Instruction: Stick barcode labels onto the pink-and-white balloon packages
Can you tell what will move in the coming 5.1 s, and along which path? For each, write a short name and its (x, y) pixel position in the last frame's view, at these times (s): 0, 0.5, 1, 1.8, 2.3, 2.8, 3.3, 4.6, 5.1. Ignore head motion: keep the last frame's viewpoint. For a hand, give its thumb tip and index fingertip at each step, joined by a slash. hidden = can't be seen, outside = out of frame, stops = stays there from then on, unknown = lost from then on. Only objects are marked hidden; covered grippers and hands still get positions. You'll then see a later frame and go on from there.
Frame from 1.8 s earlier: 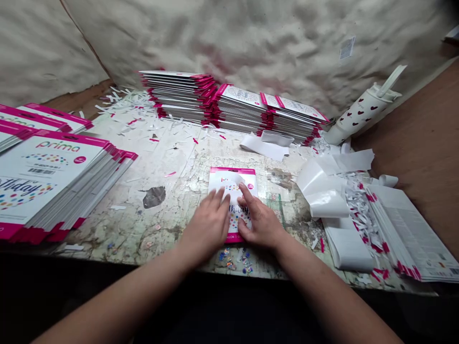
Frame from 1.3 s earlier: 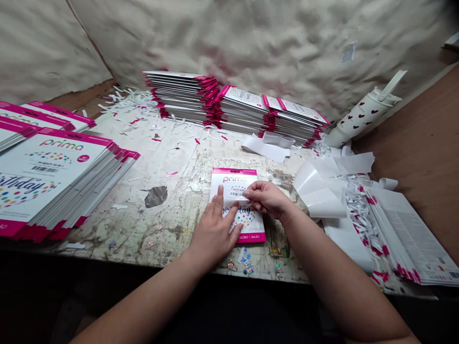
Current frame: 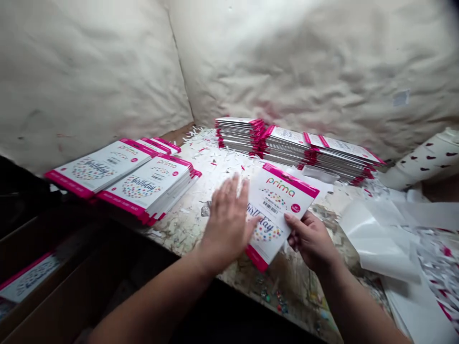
bundle of pink-and-white balloon packages: (274, 215) (231, 184) (199, 161) stops
bundle of pink-and-white balloon packages: (350, 151) (350, 151) (350, 151) (350, 151) (350, 151) (350, 151) (350, 151) (350, 151) (341, 138)
bunch of white paper strips: (316, 185) (316, 185) (303, 176) (311, 175) (308, 177) (301, 179) (298, 173) (249, 185) (249, 185)
white paper band: hidden hidden hidden hidden hidden hidden hidden (259, 234) (271, 224)
barcode label: (273, 204) hidden hidden hidden hidden hidden (163, 169) stops
right hand: (285, 215)/(286, 215) (268, 204)/(265, 204) (316, 188)/(316, 182) (314, 187)/(307, 185) (307, 186)/(311, 190) (301, 188)/(294, 187) (299, 163)/(301, 167) (334, 223)/(343, 227) (337, 151)/(336, 139)

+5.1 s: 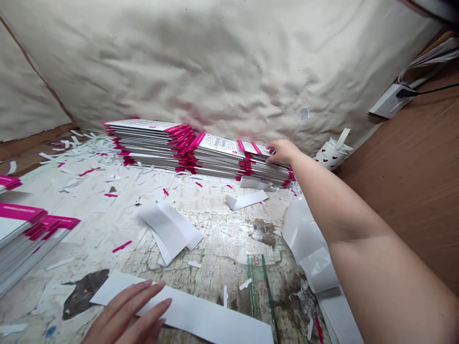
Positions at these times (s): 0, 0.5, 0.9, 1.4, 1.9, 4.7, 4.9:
bundle of pink-and-white balloon packages: (269, 150) (264, 146) (243, 214) outside hidden (221, 299) (221, 299)
white paper band: (235, 284) (272, 268) stops
long white label backing strip: (307, 239) (307, 239) (307, 239) (307, 239) (307, 239) (332, 224) (322, 221)
right hand: (267, 163)/(266, 151) (272, 155)/(268, 148) (280, 195)/(263, 186) outside unknown

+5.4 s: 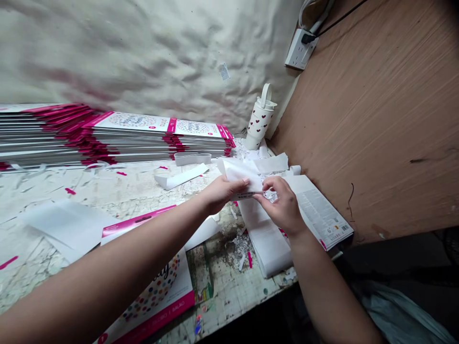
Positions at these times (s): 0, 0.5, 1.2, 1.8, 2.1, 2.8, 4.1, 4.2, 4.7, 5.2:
bundle of pink-and-white balloon packages: (149, 275) (149, 275) (149, 275) (149, 275) (149, 275) (149, 275) (149, 275) (149, 275) (137, 279) hidden
white paper band: (203, 232) (203, 232) (79, 297) (140, 258) (146, 253) (140, 254) (142, 265) (141, 268) (139, 271) hidden
long white label backing strip: (241, 177) (238, 201) stops
barcode label: (246, 195) (245, 183) (190, 195) (129, 237) (129, 240) (141, 253) (144, 267) (143, 268) (133, 280) hidden
left hand: (253, 181)/(254, 179) (199, 157)/(201, 169) (31, 322)/(8, 339) (129, 274)/(122, 279) (139, 270)/(133, 274) (129, 284)/(145, 277) (158, 323)/(163, 282) (156, 326)/(161, 287) (62, 321)/(80, 268) unknown
right hand: (258, 194)/(260, 190) (230, 232)/(246, 192) (210, 233)/(209, 196) (144, 296)/(132, 246) (155, 292)/(137, 252) (158, 293)/(137, 261) (158, 260)/(164, 242) (145, 287)/(151, 257) (170, 276)/(176, 254) outside

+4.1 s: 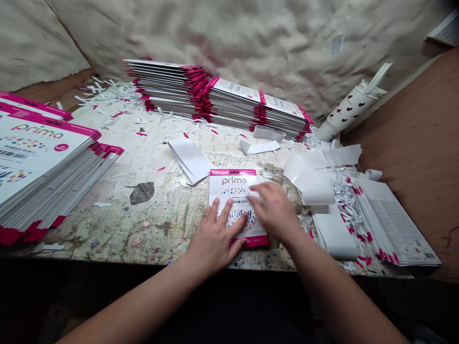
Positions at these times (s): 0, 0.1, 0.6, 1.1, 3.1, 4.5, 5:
bundle of pink-and-white balloon packages: (237, 207) (237, 207) (246, 203) (80, 144) outside stops
bundle of pink-and-white balloon packages: (237, 91) (237, 91) (237, 91) (237, 91) (237, 91) (227, 82) (217, 51)
white paper band: (235, 198) (234, 199) (246, 198) (85, 137) outside stops
white paper band: hidden hidden hidden hidden (282, 138) (218, 204) (218, 204)
barcode label: (240, 199) (242, 199) (250, 201) hidden outside stops
left hand: (243, 239)/(245, 216) (242, 240)/(243, 219) (216, 205)/(217, 181) (79, 192)/(92, 145) (203, 136)/(210, 136) unknown
right hand: (249, 199)/(250, 188) (240, 213)/(239, 195) (267, 211)/(265, 199) (191, 195)/(185, 181) unknown

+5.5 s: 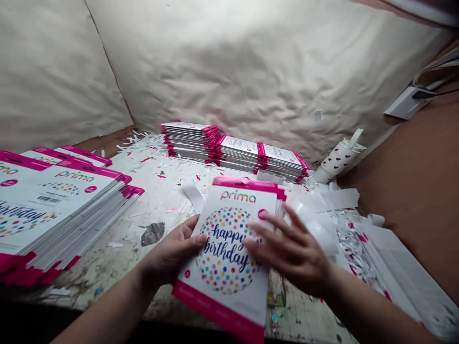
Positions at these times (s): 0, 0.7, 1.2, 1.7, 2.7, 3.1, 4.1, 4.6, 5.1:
bundle of pink-and-white balloon packages: (229, 251) (285, 290) (285, 297) (285, 266) (231, 252) stops
white paper band: (276, 237) (276, 237) (276, 237) (276, 237) (276, 237) (276, 237) (276, 237) (190, 244) (192, 240)
long white label backing strip: (316, 220) (316, 220) (316, 220) (316, 220) (327, 205) (315, 199) (317, 192) (308, 220) (308, 220)
barcode label: hidden hidden hidden hidden hidden (326, 219) (338, 223) (261, 209) (270, 206)
left hand: (203, 234)/(219, 224) (263, 323)/(244, 247) (255, 310)/(253, 289) (192, 268)/(195, 243) (329, 235)/(317, 222) (335, 211)/(327, 213) (311, 179)/(306, 190) (186, 251)/(183, 241) (191, 233)/(181, 238)
right hand: (268, 263)/(257, 246) (293, 304)/(308, 261) (288, 308)/(291, 278) (299, 248)/(297, 232) (346, 217)/(342, 217) (340, 226)/(339, 219) (335, 253)/(354, 227) (274, 247)/(268, 211) (278, 243)/(276, 213)

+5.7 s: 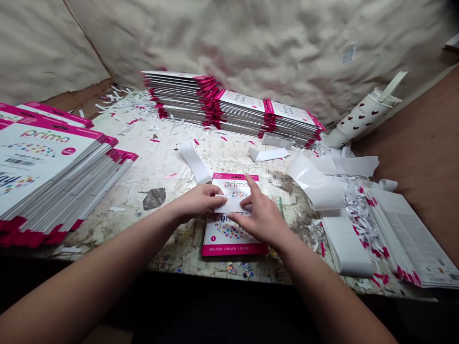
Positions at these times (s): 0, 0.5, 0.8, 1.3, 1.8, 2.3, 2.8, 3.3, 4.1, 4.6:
bundle of pink-and-white balloon packages: (235, 214) (235, 214) (235, 214) (235, 214) (235, 214) (235, 214) (235, 214) (235, 214) (249, 200) (261, 196)
white paper band: (232, 201) (230, 194) (231, 194) (235, 199) (232, 197) (233, 198) (235, 204) (235, 204) (248, 205) (257, 205)
barcode label: (247, 176) hidden hidden hidden hidden (256, 194) (239, 204) (237, 203) hidden hidden
right hand: (235, 214)/(243, 174) (238, 226)/(234, 195) (240, 230)/(233, 200) (242, 232)/(242, 199) (241, 233)/(243, 202) (251, 219)/(254, 192) (240, 199)/(248, 202) (246, 220)/(251, 200) (270, 223)/(268, 195) unknown

